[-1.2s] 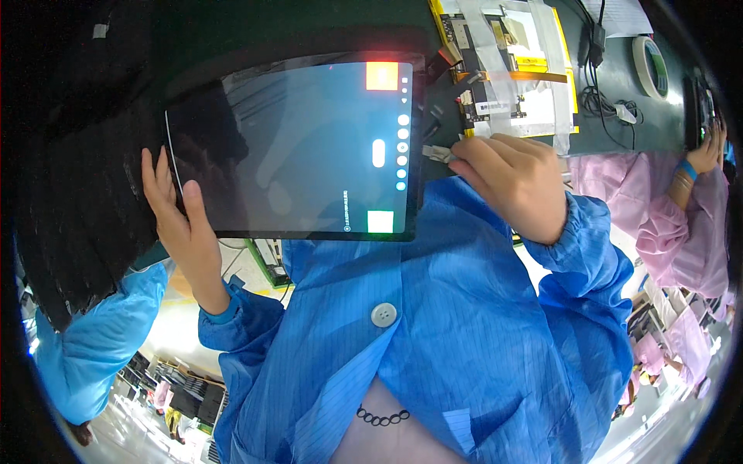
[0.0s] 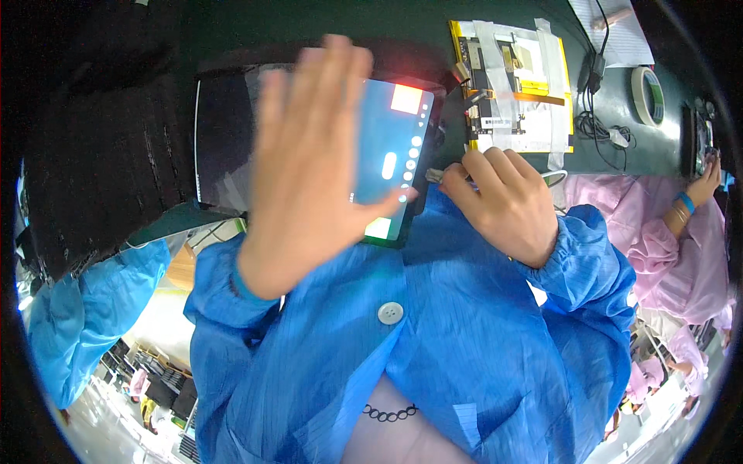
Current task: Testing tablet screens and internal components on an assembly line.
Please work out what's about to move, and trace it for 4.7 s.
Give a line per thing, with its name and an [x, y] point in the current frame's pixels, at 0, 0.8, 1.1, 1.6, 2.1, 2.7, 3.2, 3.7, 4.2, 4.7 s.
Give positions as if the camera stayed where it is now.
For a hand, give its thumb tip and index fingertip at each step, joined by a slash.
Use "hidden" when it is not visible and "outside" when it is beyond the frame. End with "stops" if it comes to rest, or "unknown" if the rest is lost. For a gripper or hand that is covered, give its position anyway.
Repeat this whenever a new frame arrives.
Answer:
tablet screen panel: [313, 148] [313, 148] [313, 148] [313, 148] [313, 148] [313, 148] [313, 148] [342, 100] [287, 36] [147, 47]
gray USB cable: [437, 175] [453, 196] [630, 200] [634, 170] [635, 145] stops
left hand: [375, 166]/[343, 46] [409, 185]/[398, 65] [381, 230]/[376, 89] [399, 219]/[417, 197] [464, 100]/[485, 70] [463, 83]/[470, 79] [393, 24]/outside [349, 180]/[343, 112] [294, 130]/[269, 71] unknown
right hand: [453, 188]/[462, 183] [470, 206]/[470, 185] [595, 195]/[605, 200] [515, 74]/[483, 64] [519, 73]/[509, 59] [501, 138]/[488, 101] [506, 140]/[496, 93] [417, 169]/[410, 113] [511, 138]/[494, 108] [580, 108]/[578, 48]

